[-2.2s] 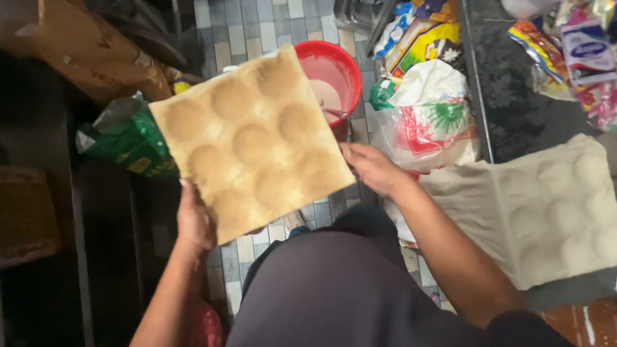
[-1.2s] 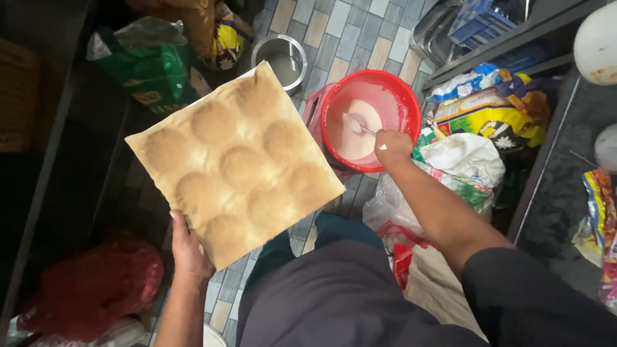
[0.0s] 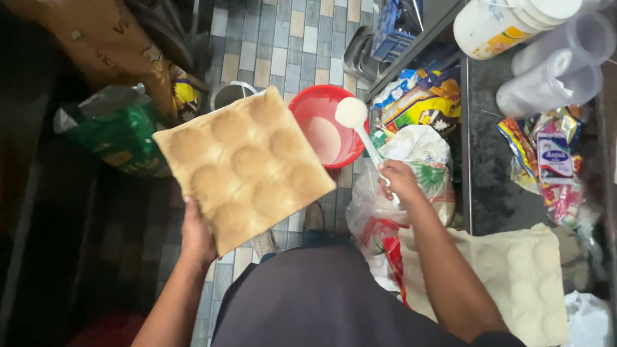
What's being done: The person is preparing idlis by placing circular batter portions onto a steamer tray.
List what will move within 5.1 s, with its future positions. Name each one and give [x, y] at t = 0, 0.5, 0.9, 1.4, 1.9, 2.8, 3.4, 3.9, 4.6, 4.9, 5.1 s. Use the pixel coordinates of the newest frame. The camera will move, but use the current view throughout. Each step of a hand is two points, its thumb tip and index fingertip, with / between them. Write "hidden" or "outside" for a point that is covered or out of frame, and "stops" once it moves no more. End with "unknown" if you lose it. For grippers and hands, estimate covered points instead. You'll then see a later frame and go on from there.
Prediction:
cloth-lined square idli tray: [246, 168] [269, 175] [267, 178] [261, 174] [262, 174] [227, 171] [226, 166] [234, 168] [225, 169] stops
steel ladle: [368, 147] [314, 183] [295, 196] [291, 187] [291, 182] [341, 117] [335, 131] [361, 159] [290, 225] [273, 231] [272, 229]
left hand: [188, 195]/[213, 186] [210, 201]/[241, 191] [207, 204]/[239, 196] [199, 207]/[231, 197] [199, 209]/[232, 197] [168, 209]/[192, 202] [169, 201]/[193, 194] [175, 201]/[199, 192] [160, 204]/[194, 190] stops
right hand: [381, 168]/[379, 171] [351, 218]/[353, 212] [343, 229]/[343, 217] [344, 221]/[341, 210] [344, 215]/[341, 203] [349, 129]/[350, 131] [360, 141]/[360, 146] [371, 178]/[368, 180] [330, 258]/[332, 249] [324, 264]/[324, 250] [325, 263]/[325, 248]

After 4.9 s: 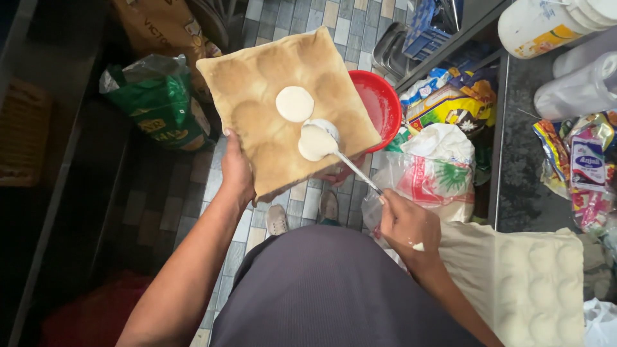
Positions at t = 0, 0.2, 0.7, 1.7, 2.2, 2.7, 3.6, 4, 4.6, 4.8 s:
cloth-lined square idli tray: [290, 110] [292, 111] [287, 108] [268, 108] [255, 118] [265, 116] [287, 121] [310, 116] stops
steel ladle: [346, 161] [345, 160] [346, 156] [400, 118] [363, 100] [356, 115] [400, 134] [383, 123] [392, 112] [399, 117]
left hand: [229, 129]/[255, 128] [231, 130]/[256, 129] [226, 129]/[254, 131] [204, 137]/[226, 133] [198, 145]/[217, 143] [206, 138]/[226, 137] [231, 134]/[247, 138] [250, 128]/[270, 134] [249, 134]/[269, 137] [246, 134]/[269, 134]
right hand: [385, 203]/[385, 190] [386, 202]/[387, 189] [387, 197]/[387, 186] [415, 141]/[408, 144] [372, 111]/[372, 113] [375, 121]/[376, 122] [417, 163]/[408, 160] [411, 163]/[414, 153] [422, 157]/[423, 147] [421, 157]/[417, 150]

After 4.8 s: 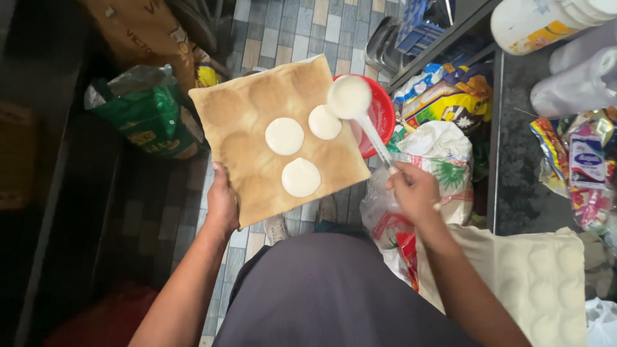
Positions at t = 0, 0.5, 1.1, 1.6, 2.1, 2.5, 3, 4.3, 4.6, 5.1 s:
cloth-lined square idli tray: [281, 139] [249, 138] [248, 131] [243, 127] [248, 134] [252, 126] [251, 126] [243, 131] [252, 129] [267, 140]
steel ladle: [371, 133] [357, 118] [338, 130] [361, 138] [371, 134] [342, 154] [346, 148] [341, 108] [344, 126] [368, 152]
left hand: [216, 163]/[242, 158] [189, 169]/[209, 166] [186, 157]/[207, 155] [184, 153]/[204, 151] [190, 159]/[208, 156] [195, 153]/[219, 151] [192, 155]/[219, 151] [184, 160]/[205, 157] [194, 154]/[215, 156] [206, 157]/[226, 158]
right hand: [395, 173]/[392, 165] [373, 133]/[376, 137] [353, 135]/[353, 135] [378, 156]/[373, 159] [388, 164]/[381, 166] [379, 192]/[378, 182] [384, 188]/[385, 178] [351, 117]/[351, 117] [362, 135]/[366, 141] [377, 168]/[373, 172]

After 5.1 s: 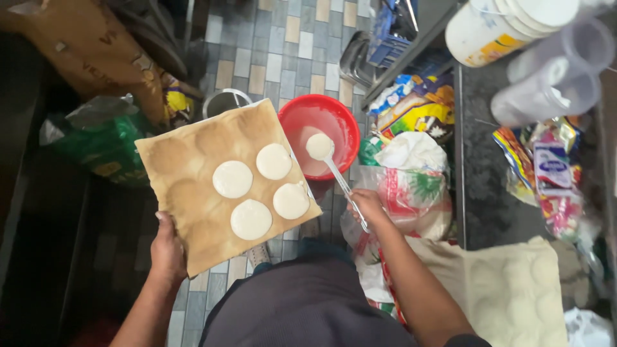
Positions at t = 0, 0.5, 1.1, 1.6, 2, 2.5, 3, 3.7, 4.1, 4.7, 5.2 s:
cloth-lined square idli tray: [229, 183] [247, 204] [250, 208] [247, 210] [244, 201] [224, 185] [219, 181] [223, 202] [248, 214] [252, 219] [248, 222]
steel ladle: [339, 178] [337, 173] [309, 173] [322, 167] [349, 157] [314, 146] [319, 161] [346, 188] [317, 196] [270, 193] [266, 188]
left hand: [162, 212]/[187, 206] [177, 229]/[206, 224] [179, 229]/[212, 225] [174, 235]/[206, 230] [172, 230]/[202, 221] [154, 211]/[183, 204] [152, 208]/[177, 202] [149, 227]/[179, 224] [175, 235]/[209, 234] [180, 239]/[215, 240] [172, 244]/[209, 242]
right hand: [350, 195]/[346, 198] [358, 208]/[354, 209] [342, 212]/[344, 204] [348, 207]/[348, 199] [368, 183]/[359, 186] [325, 154]/[325, 154] [336, 174]/[334, 176] [357, 210]/[352, 213] [343, 235]/[337, 230] [311, 235]/[312, 222] [310, 231]/[308, 218]

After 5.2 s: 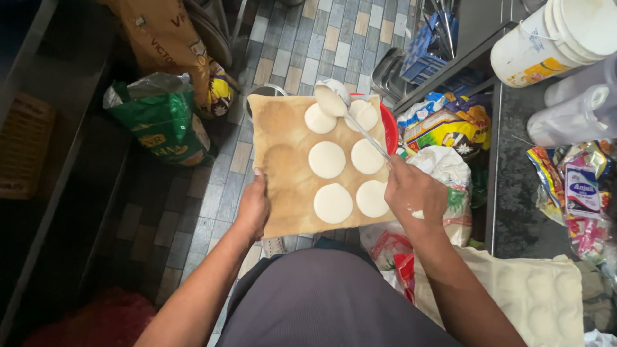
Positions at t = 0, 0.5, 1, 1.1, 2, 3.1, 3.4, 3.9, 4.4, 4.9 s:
cloth-lined square idli tray: [323, 163] [319, 161] [279, 145] [273, 141] [262, 137] [295, 140] [307, 139] [314, 141] stops
steel ladle: [358, 126] [396, 126] [382, 119] [369, 123] [367, 130] [405, 142] [388, 136] [309, 160] [306, 161] [304, 155]
left hand: [257, 169]/[282, 178] [252, 170]/[278, 178] [215, 164]/[239, 168] [212, 160]/[234, 162] [205, 161]/[222, 179] [237, 159]/[259, 165] [246, 153]/[276, 156] [254, 152]/[279, 158] stops
right hand: [393, 169]/[392, 157] [422, 162]/[408, 164] [394, 135]/[393, 144] [380, 139]/[384, 144] [386, 144]/[381, 147] [418, 170]/[410, 171] [414, 174]/[405, 175] [345, 196]/[343, 190] [347, 197]/[347, 183] [351, 197]/[347, 178]

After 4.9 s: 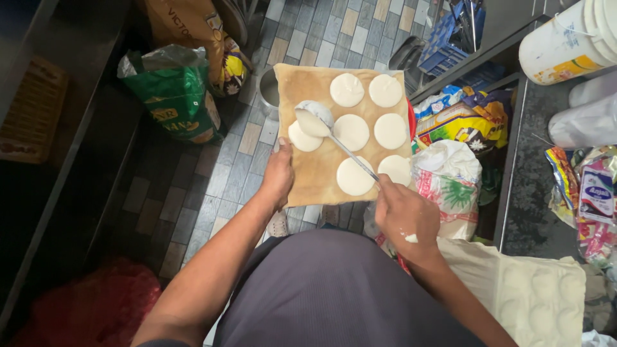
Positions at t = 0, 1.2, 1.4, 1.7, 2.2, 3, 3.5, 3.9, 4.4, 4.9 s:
cloth-lined square idli tray: [345, 135] [289, 136] [279, 131] [290, 126] [293, 123] [331, 134] [334, 141] [331, 138] [332, 140] [336, 143]
steel ladle: [340, 145] [399, 135] [375, 127] [357, 131] [375, 144] [436, 142] [330, 112] [321, 103] [324, 95] [358, 115]
left hand: [284, 139]/[303, 152] [222, 145]/[241, 161] [209, 148]/[231, 152] [225, 136]/[246, 142] [232, 128]/[249, 137] [265, 130]/[283, 148] [267, 133]/[286, 143] [266, 133]/[289, 153] [266, 138]/[280, 162] [268, 138]/[285, 162]
right hand: [381, 194]/[381, 175] [408, 152]/[403, 157] [384, 139]/[385, 139] [368, 140]/[366, 141] [392, 162]/[386, 163] [446, 184]/[433, 184] [353, 154]/[353, 149] [354, 151]/[356, 141] [360, 145]/[363, 131] [383, 150]/[370, 154]

